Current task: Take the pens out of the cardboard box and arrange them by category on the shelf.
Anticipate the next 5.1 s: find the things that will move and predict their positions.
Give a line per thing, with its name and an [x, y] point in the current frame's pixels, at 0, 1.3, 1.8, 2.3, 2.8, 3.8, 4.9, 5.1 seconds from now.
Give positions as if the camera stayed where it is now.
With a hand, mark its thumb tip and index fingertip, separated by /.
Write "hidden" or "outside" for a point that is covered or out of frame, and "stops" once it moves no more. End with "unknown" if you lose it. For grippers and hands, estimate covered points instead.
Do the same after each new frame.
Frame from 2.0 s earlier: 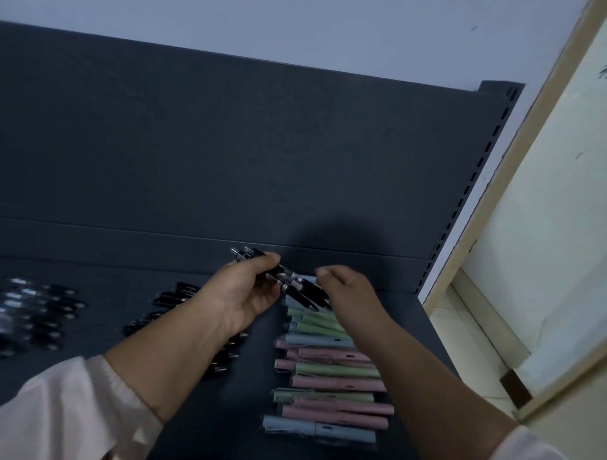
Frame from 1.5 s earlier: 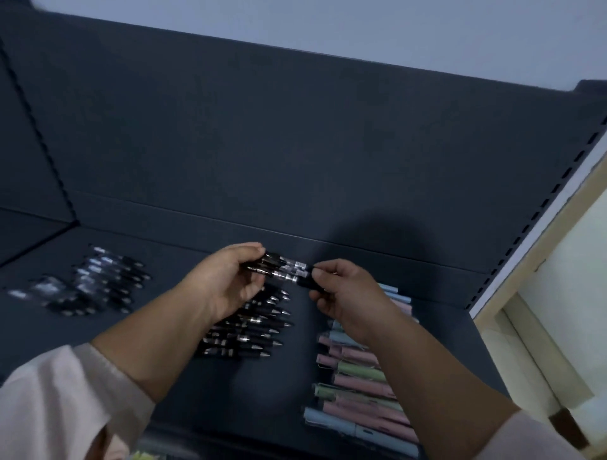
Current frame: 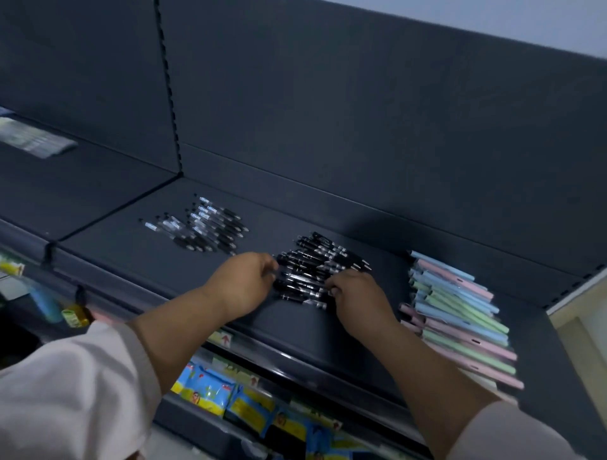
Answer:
clear gel pen with black grip: hidden [243, 234] [188, 223] hidden hidden hidden hidden hidden
left hand: [270, 271]/[275, 263] [214, 235]/[210, 229] [71, 249]/[64, 233] outside outside outside outside outside
right hand: [338, 287]/[325, 283] [266, 242]/[272, 244] [184, 222]/[191, 222] outside outside outside outside outside

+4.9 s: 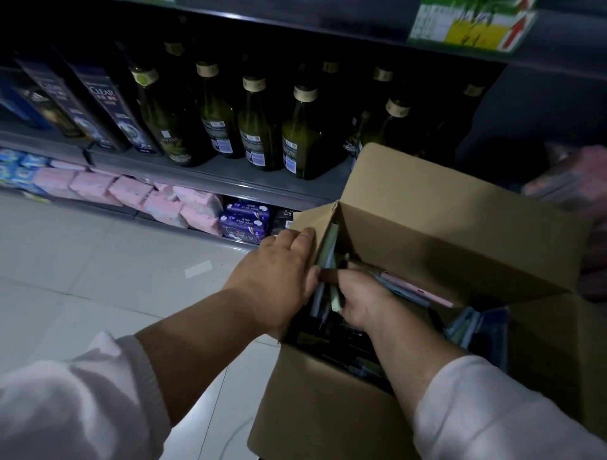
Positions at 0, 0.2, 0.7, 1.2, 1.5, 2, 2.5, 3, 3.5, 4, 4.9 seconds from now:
bunch of green and blue pastel pens: [328, 270] [345, 273] outside hidden hidden hidden hidden hidden hidden hidden hidden
pair of clear gel pens with black grips: hidden [361, 262] [527, 214] hidden hidden hidden hidden hidden hidden hidden hidden
left hand: [321, 261]/[312, 219] [326, 256]/[315, 216] [597, 158]/[598, 165] unknown
right hand: [310, 275]/[311, 262] [327, 274]/[325, 262] [514, 223]/[524, 184] unknown

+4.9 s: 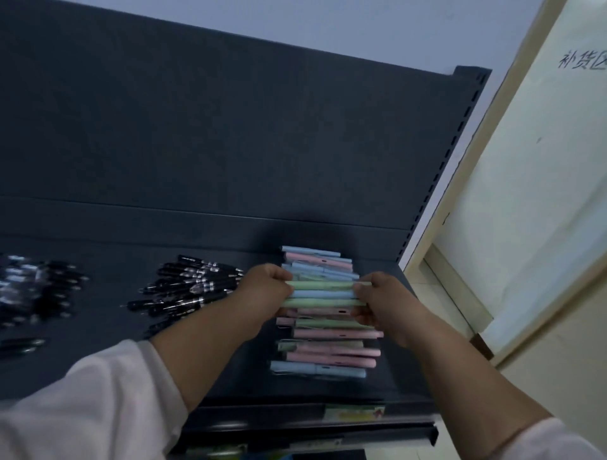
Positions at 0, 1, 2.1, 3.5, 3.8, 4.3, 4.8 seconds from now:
left hand: [290, 286]/[293, 277] [163, 288]/[156, 263] unknown
right hand: [353, 284]/[351, 286] [214, 268]/[215, 247] unknown

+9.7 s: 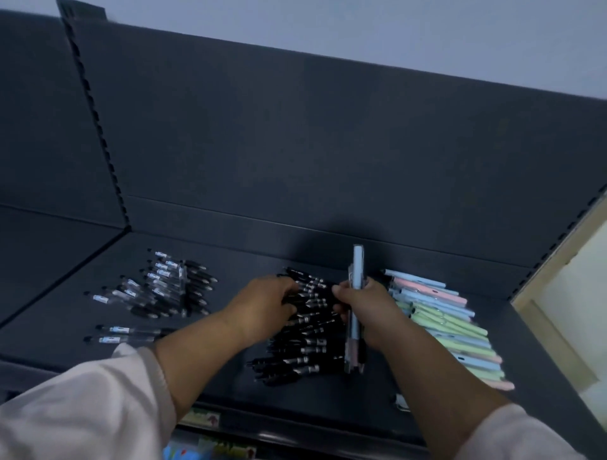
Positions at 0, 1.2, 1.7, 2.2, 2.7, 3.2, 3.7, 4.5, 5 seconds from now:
pastel blue pen: [357, 299] [337, 268] [320, 287] [387, 284] [448, 317] [458, 353] stops
pastel pink pen: [354, 327] [323, 257] [292, 234] [342, 253] [398, 272] [411, 272] [406, 268] [165, 247] [113, 258]
clear gel pen with black grip: hidden hidden [352, 334] [445, 311] [517, 354] [520, 316] [432, 291] [208, 257] [163, 271]
clear gel pen with black grip: hidden hidden [280, 237] [334, 254] [390, 277] [403, 274] [393, 270] [136, 256] [63, 261]
left hand: [293, 304]/[303, 293] [324, 270]/[325, 273] [307, 246]/[300, 250] [351, 266]/[349, 267] [395, 286]/[404, 288] [406, 286]/[416, 287] [396, 283]/[404, 286] [145, 271]/[151, 273] [78, 276]/[79, 274]
right hand: [331, 288]/[339, 286] [318, 259]/[311, 253] [304, 300]/[297, 284] [417, 292]/[409, 287] [485, 322]/[478, 322] [499, 284]/[499, 293] [452, 261]/[449, 277] [210, 260]/[198, 260] [154, 280]/[156, 261]

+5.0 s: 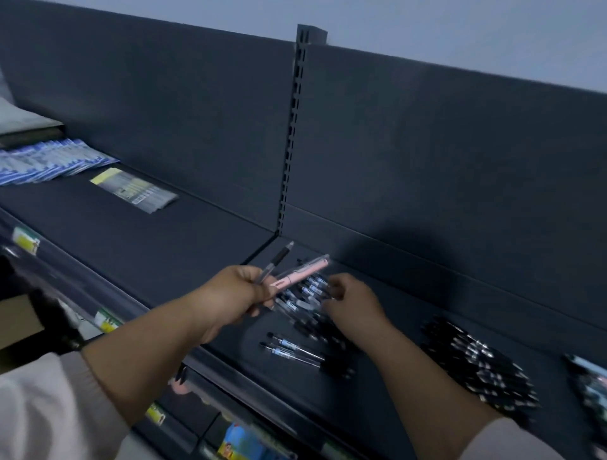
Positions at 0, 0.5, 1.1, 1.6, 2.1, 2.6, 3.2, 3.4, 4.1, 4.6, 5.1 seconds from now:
pastel pink pen: [298, 274] [403, 288] outside outside outside hidden hidden hidden hidden hidden hidden
clear gel pen with black grip: [267, 271] [363, 275] [583, 373] [548, 401] [382, 376] [303, 325] hidden hidden hidden hidden hidden
left hand: [275, 288]/[278, 287] [367, 285]/[376, 289] [574, 376]/[581, 390] [522, 396]/[545, 404] [350, 383]/[339, 354] [159, 364]/[161, 340] outside outside outside outside outside
right hand: [323, 302]/[323, 282] [404, 281]/[395, 280] outside [570, 409]/[539, 392] [407, 381]/[398, 380] [300, 334]/[306, 319] outside outside outside outside outside

